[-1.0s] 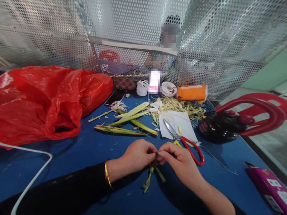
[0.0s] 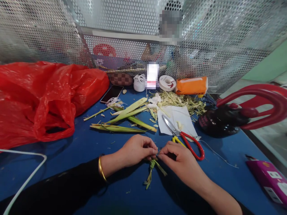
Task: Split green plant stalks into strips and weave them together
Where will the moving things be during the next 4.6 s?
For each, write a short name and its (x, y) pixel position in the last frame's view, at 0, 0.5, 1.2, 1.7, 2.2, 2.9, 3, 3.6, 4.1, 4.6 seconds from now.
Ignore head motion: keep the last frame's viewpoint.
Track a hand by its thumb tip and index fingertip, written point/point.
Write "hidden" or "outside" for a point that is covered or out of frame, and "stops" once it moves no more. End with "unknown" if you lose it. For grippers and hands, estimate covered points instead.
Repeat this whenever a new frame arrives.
small woven green leaf figure: (152, 165) (152, 164) (152, 163) (153, 166) (156, 169) (158, 159) (159, 162) (153, 160) (148, 155) (151, 158)
left hand: (159, 153)/(157, 153) (159, 152)/(157, 153) (156, 155)/(156, 154) (153, 156)/(153, 156) (157, 160)/(160, 158) (156, 158)/(158, 157) (156, 158)/(159, 158) (152, 154)/(155, 156) (144, 145)/(145, 150) (148, 149)/(147, 152)
right hand: (160, 154)/(160, 161) (160, 152)/(163, 160) (161, 154)/(154, 141) (162, 153)/(155, 144) (161, 153)/(154, 155) (162, 150)/(157, 142) (163, 151)/(156, 150) (167, 155)/(160, 160) (167, 157)/(166, 166) (161, 154)/(162, 162)

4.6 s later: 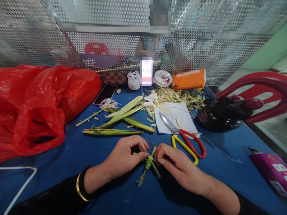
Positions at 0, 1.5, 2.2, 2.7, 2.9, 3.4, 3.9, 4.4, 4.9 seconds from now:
small woven green leaf figure: (149, 162) (147, 170) (150, 169) (149, 169) (149, 169) (146, 175) stops
left hand: (145, 152)/(145, 156) (153, 156)/(148, 153) (153, 159)/(154, 160) (154, 154)/(152, 157) (153, 155)/(152, 157) (154, 156)/(152, 160) (152, 154)/(150, 157) (152, 154)/(149, 157) (148, 165)/(149, 158)
right hand: (159, 158)/(161, 166) (158, 155)/(161, 162) (159, 158)/(154, 156) (159, 155)/(161, 161) (158, 155)/(159, 162) (158, 157)/(160, 163) (155, 159)/(158, 166) (152, 161)/(153, 167) (152, 160)/(154, 165)

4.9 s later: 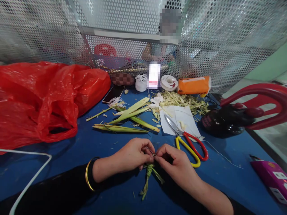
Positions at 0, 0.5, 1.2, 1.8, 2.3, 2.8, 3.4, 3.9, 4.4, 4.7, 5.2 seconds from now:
small woven green leaf figure: (150, 169) (150, 168) (151, 163) (151, 163) (153, 167) (155, 160) (155, 158) (153, 158) (154, 160) (152, 163) (151, 157)
left hand: (154, 161)/(155, 155) (156, 153)/(153, 154) (151, 155)/(153, 155) (151, 150)/(153, 151) (156, 156)/(162, 155) (154, 150)/(156, 151) (150, 147)/(155, 147) (146, 143)/(148, 146) (155, 145)/(154, 150) (154, 147)/(152, 152) (155, 143)/(153, 148)
right hand: (157, 157)/(159, 162) (156, 158)/(159, 164) (160, 153)/(154, 149) (158, 155)/(152, 149) (159, 151)/(154, 154) (162, 147)/(159, 144) (167, 152)/(165, 159) (164, 150)/(166, 160) (160, 150)/(162, 158) (160, 151)/(161, 160) (157, 152)/(162, 160)

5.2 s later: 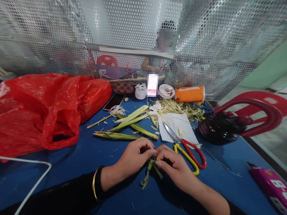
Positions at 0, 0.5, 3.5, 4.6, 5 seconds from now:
red and yellow handled scissors: (178, 142) (178, 142) hidden (180, 179) (189, 178)
left hand: (154, 151)/(152, 155) (160, 163)/(159, 155) (147, 150)/(148, 155) (147, 152)/(148, 157) (147, 148)/(147, 153)
right hand: (156, 160)/(162, 168) (160, 153)/(161, 160) unknown

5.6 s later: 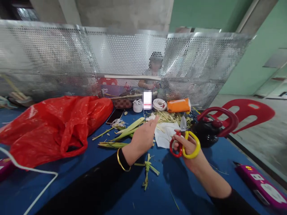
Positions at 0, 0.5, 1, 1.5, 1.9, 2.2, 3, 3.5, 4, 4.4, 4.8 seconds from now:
small woven green leaf figure: (148, 167) (148, 171) (149, 155) (139, 144) (139, 143) (139, 144) (140, 144) (140, 143) (140, 144) (140, 144) (138, 145)
red and yellow handled scissors: (184, 136) (170, 140) (169, 142) (162, 157) (161, 158) (161, 158) (161, 160) (160, 159) (160, 159) (161, 158) (167, 151)
left hand: (153, 133)/(159, 121) (151, 166)/(145, 162) (152, 151)/(151, 148) (141, 139)/(139, 139) stops
right hand: (173, 134)/(176, 130) (162, 147)/(165, 138) (161, 150)/(163, 139) (158, 169)/(157, 152) (159, 167)/(155, 150) (159, 168)/(155, 151) (158, 168)/(155, 151) (159, 167)/(156, 150) (160, 168)/(155, 151) (160, 167)/(156, 152) (163, 163)/(162, 146)

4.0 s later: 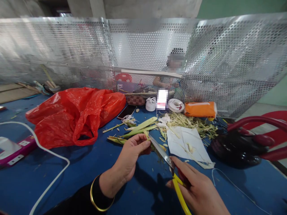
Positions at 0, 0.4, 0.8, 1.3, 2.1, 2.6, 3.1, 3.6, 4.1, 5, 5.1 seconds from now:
small woven green leaf figure: (152, 147) (153, 147) (150, 147) (149, 150) (149, 151) (149, 150) (148, 150) (149, 148) (166, 168) (158, 150) (154, 146)
red and yellow handled scissors: (174, 169) (174, 168) (183, 161) (178, 169) (178, 172) (178, 172) (177, 172) (189, 151) (179, 158) (191, 161) (192, 165)
left hand: (154, 141)/(151, 141) (154, 141)/(150, 140) (153, 139)/(151, 140) (154, 143)/(152, 144) (154, 146)/(151, 146) (154, 144)/(151, 145) (154, 144)/(152, 144) (152, 139)/(150, 137) (171, 165)/(166, 158) (159, 148)/(155, 148) (154, 142)/(150, 141)
right hand: (173, 180)/(168, 158) (172, 179)/(168, 159) (178, 175)/(176, 153) (174, 185)/(169, 162) (173, 186)/(163, 169) (175, 188)/(165, 172) (172, 185)/(164, 170) (182, 157)/(183, 147) (171, 169)/(174, 155) (186, 174)/(184, 150) (191, 184)/(182, 154)

